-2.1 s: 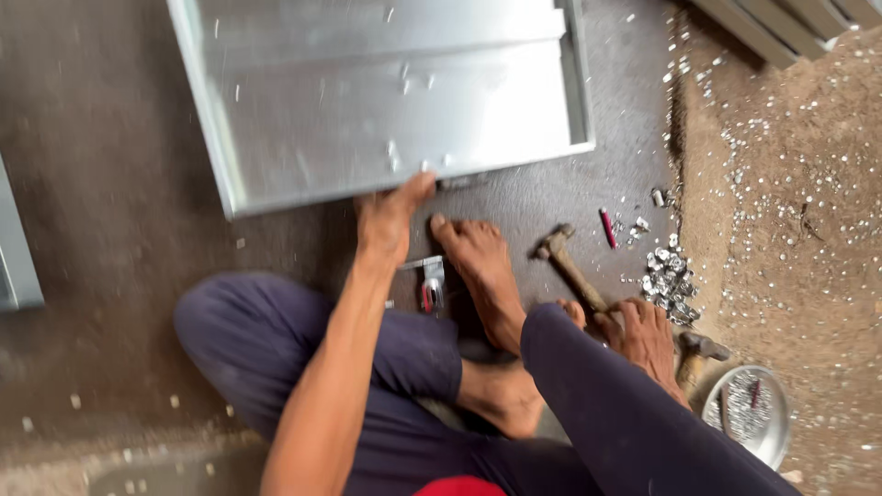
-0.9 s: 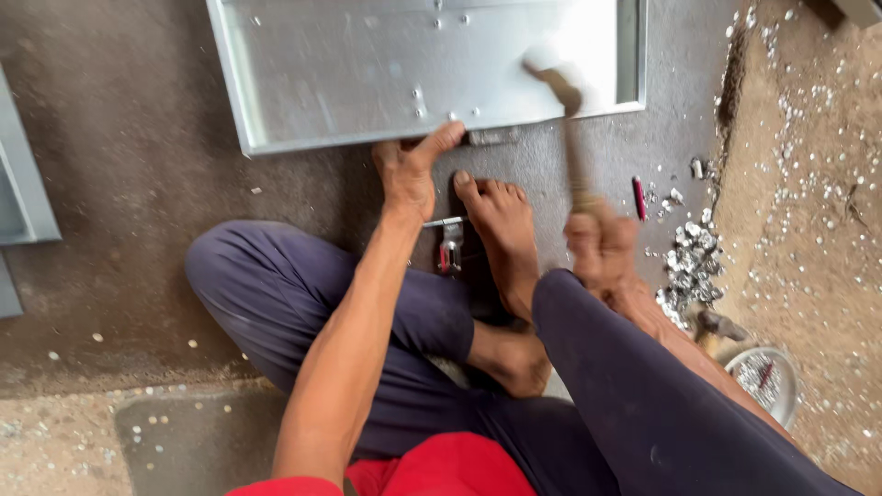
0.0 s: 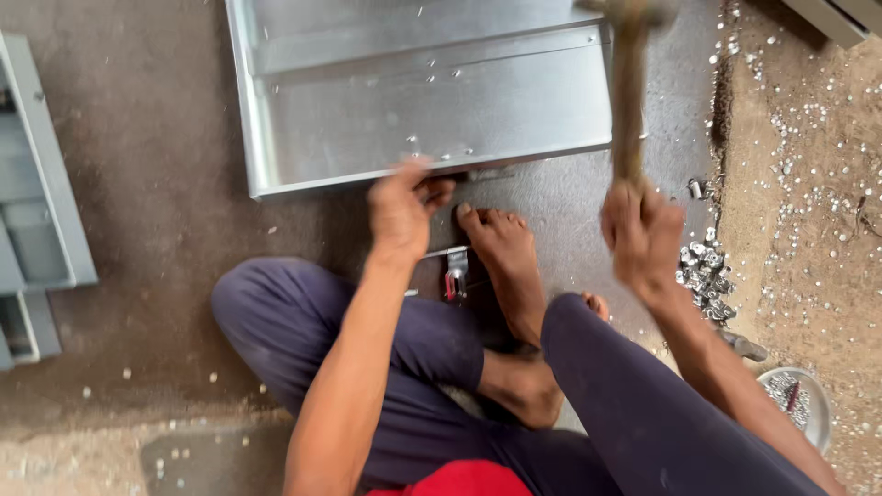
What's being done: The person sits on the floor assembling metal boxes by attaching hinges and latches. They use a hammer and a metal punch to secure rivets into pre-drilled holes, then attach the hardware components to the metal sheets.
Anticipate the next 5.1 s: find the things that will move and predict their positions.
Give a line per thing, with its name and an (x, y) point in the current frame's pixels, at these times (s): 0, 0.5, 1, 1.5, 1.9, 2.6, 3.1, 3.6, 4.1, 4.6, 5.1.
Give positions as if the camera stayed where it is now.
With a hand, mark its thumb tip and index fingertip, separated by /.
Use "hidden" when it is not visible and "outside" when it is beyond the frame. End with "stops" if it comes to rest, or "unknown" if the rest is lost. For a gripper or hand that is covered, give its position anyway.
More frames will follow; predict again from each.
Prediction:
shallow sheet-metal box panel: (427, 80) (482, 78) (504, 102) (505, 94) (500, 74) (503, 48) stops
small wooden-handled hammer: (628, 103) (639, 83) (590, 180) (714, 273) (633, 237) (652, 239) stops
small metal latch bracket: hidden hidden hidden hidden hidden (687, 205) (596, 210) (587, 212) (571, 205) (568, 210) (549, 217)
left hand: (427, 160)/(426, 162) (488, 160)/(475, 154) (470, 168)/(434, 132) (468, 170)/(433, 134) (482, 166)/(464, 162) (696, 203)/(703, 199) (602, 220)/(600, 199) (582, 217)/(582, 211) (560, 209)/(560, 206) (558, 216)/(562, 205) (540, 218)/(545, 209)
right hand: (622, 181)/(608, 217) (571, 168)/(602, 151) (584, 239)/(575, 261) (479, 235)/(470, 209) (626, 299)/(634, 298) (680, 254)/(686, 240) (670, 239)/(679, 235) (598, 226)/(604, 219) (585, 218)/(588, 208) (584, 218)/(586, 214) (560, 224)/(561, 209)

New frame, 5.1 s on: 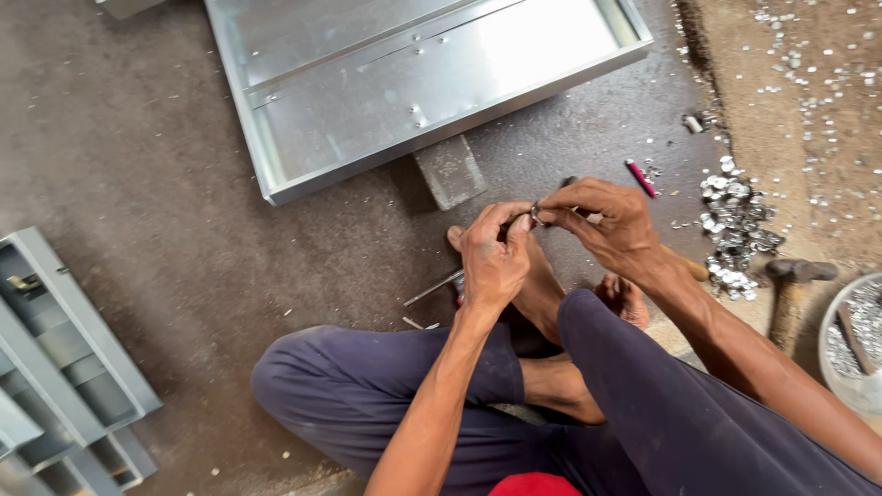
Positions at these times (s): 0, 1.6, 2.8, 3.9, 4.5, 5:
shallow sheet-metal box panel: (420, 69) (332, 35) (458, 58) (460, 123) (467, 150) (457, 117)
small wooden-handled hammer: (661, 248) hidden hidden (631, 241) (675, 247) (551, 218)
small metal latch bracket: (533, 214) outside hidden hidden hidden hidden
left hand: (525, 218)/(528, 207) outside (438, 144)/(436, 146) (469, 224)/(445, 200) (467, 228)/(435, 203) (464, 226)/(443, 204)
right hand: (547, 217)/(544, 201) outside (489, 126)/(492, 131) (675, 293)/(674, 265) (585, 256)/(573, 238) (603, 250)/(612, 254)

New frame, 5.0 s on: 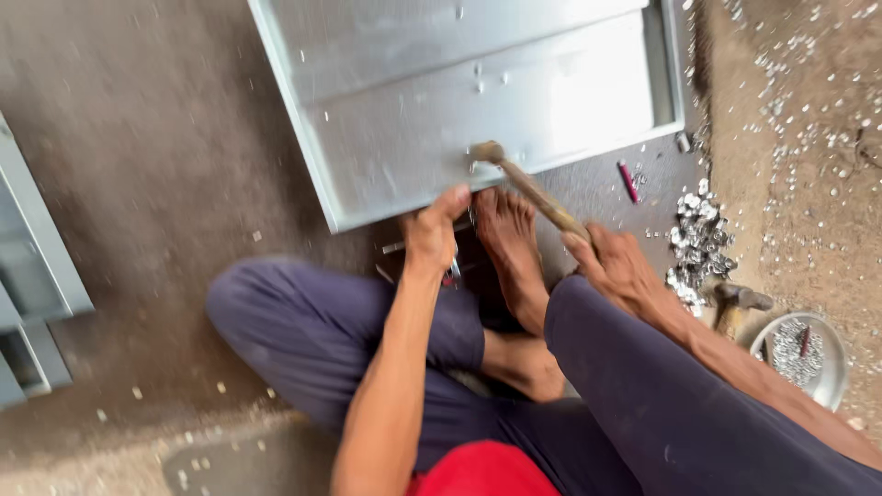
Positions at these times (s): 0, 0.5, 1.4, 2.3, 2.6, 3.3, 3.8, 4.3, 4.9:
shallow sheet-metal box panel: (475, 83) (502, 62) (506, 47) (512, 60) (518, 78) (519, 88) (512, 38) (532, 50) (571, 73)
small wooden-handled hammer: (543, 201) (578, 202) hidden (608, 232) (566, 175) (713, 256) (620, 215) (639, 261) (639, 261)
steel anvil block: hidden hidden (434, 173) (462, 171) stops
left hand: (458, 193)/(440, 169) (461, 137)/(465, 140) (458, 175)/(468, 168) (403, 124)/(360, 129) (409, 126)/(377, 119) (401, 128)/(371, 117) (415, 123)/(372, 103) unknown
right hand: (583, 244)/(588, 251) (545, 218)/(564, 184) (495, 153)/(495, 127) (457, 176)/(489, 158) (597, 246)/(587, 258) (469, 201)/(468, 190) (532, 225)/(536, 211) (575, 255)/(571, 245) (643, 181)/(614, 178)

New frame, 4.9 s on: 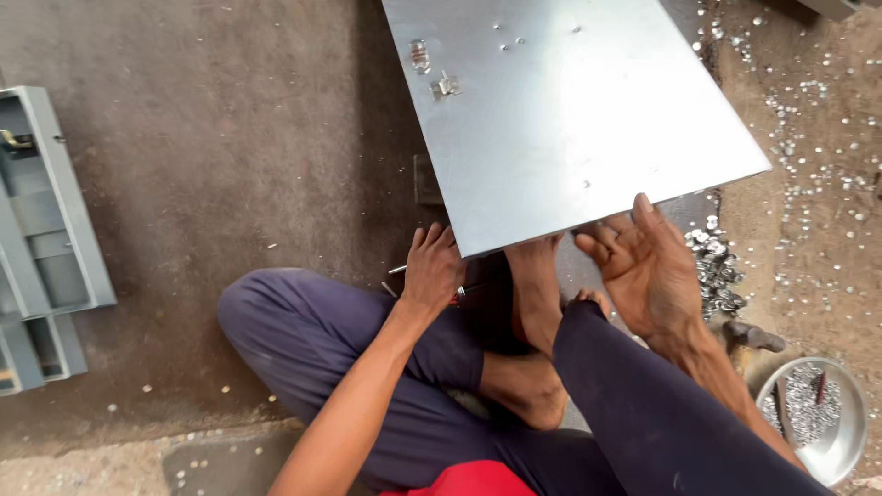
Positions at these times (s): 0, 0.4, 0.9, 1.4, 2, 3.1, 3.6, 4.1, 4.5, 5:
shallow sheet-metal box panel: (565, 103) (524, 138) stops
sliding latch bolt with hasp: (452, 291) (365, 219) (358, 200) (383, 279) (476, 163) (435, 120) (446, 128) (445, 127) stops
small metal latch bracket: hidden hidden (685, 234) hidden hidden (528, 80) (470, 105) (468, 107) (469, 98) (468, 105)
left hand: (458, 261)/(459, 244) (364, 225)/(364, 209) (363, 184)/(360, 173) (402, 257)/(405, 250) (540, 151)/(543, 139) (454, 107)/(449, 99) (463, 108)/(460, 101) (461, 111)/(457, 104) (464, 109)/(464, 91) (466, 107)/(468, 93)
right hand: (640, 208)/(613, 205) (680, 276)/(671, 289) (664, 216)/(665, 213) (664, 205)/(666, 200) (672, 196)/(675, 203) (517, 90)/(505, 82) (478, 89)/(476, 92) (473, 91)/(471, 88) (481, 76)/(478, 68) (477, 105)/(483, 109)

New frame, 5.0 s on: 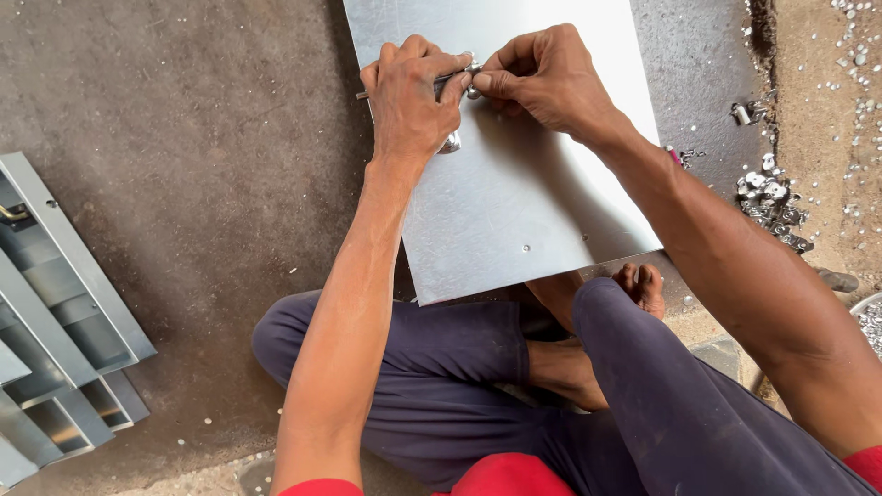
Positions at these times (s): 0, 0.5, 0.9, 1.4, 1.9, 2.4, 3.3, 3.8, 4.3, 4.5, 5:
shallow sheet-metal box panel: (510, 131) (510, 131) (510, 131) (510, 131) (587, 121) (559, 61) (443, 64) (386, 40) (414, 117) (412, 110) (418, 125)
small wooden-handled hammer: (698, 253) (698, 253) (698, 253) (698, 253) (698, 253) (698, 253) (698, 253) (698, 253) (629, 216) (653, 252) (542, 150)
sliding latch bolt with hasp: (445, 103) (444, 103) (444, 105) (437, 111) (533, 137) (638, 166) (517, 137) (448, 112) (516, 225) (509, 220) (504, 217)
left hand: (469, 78)/(469, 61) (467, 76)/(467, 65) (466, 77)/(467, 61) (379, 108)/(317, 77) (606, 184)/outside (541, 178)/(564, 132) (396, 124)/(424, 86) (331, 92)/(363, 50) (420, 173)/(447, 147) (415, 166)/(443, 140) (411, 157)/(440, 134)
right hand: (483, 76)/(489, 77) (477, 87)/(482, 83) (480, 78)/(489, 81) (476, 82)/(474, 55) outside (630, 94)/(593, 80) (499, 180)/(521, 131) (427, 70)/(462, 66) (592, 227)/(606, 202) (489, 240)/(473, 223) (486, 234)/(465, 219)

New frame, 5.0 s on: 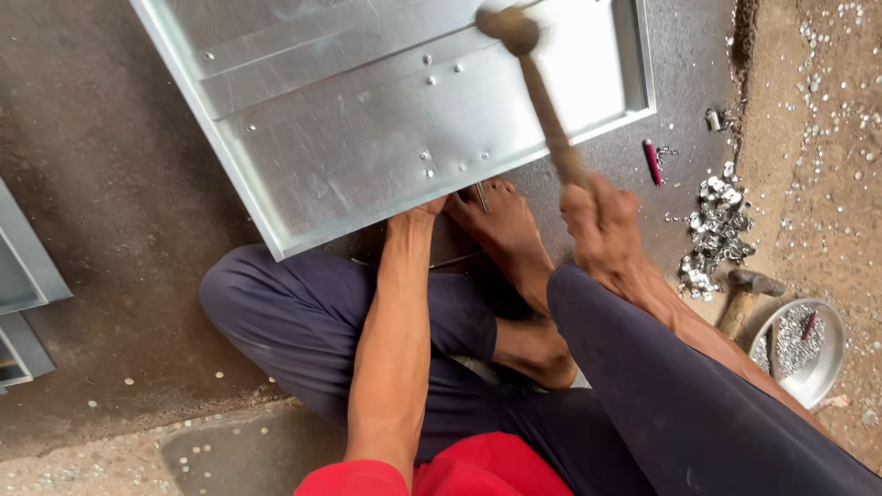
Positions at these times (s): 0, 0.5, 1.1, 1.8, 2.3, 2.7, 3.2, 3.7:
shallow sheet-metal box panel: (407, 85) (402, 77) (392, 51) (482, 57) (493, 46) (485, 34) (492, 45) (487, 54)
small wooden-handled hammer: (549, 117) (684, 210) (577, 89) (678, 43) (675, 33) (589, 60) (570, 65) (599, 178)
sliding latch bolt with hasp: (482, 197) (483, 196) (479, 195) (526, 186) (531, 171) (523, 164) stops
left hand: (395, 118)/(428, 100) (394, 113)/(430, 97) (392, 115)/(429, 102) (440, 102)/(482, 89) (465, 137)/(509, 126) (469, 139)/(522, 77) (449, 133)/(521, 82) (446, 138)/(516, 81)
right hand: (465, 209)/(447, 190) (468, 212)/(453, 196) (587, 171)/(584, 165) (609, 145)/(633, 134) (606, 125)/(641, 116) (606, 146)/(605, 162) (592, 159)/(591, 190) (459, 203)/(448, 185)

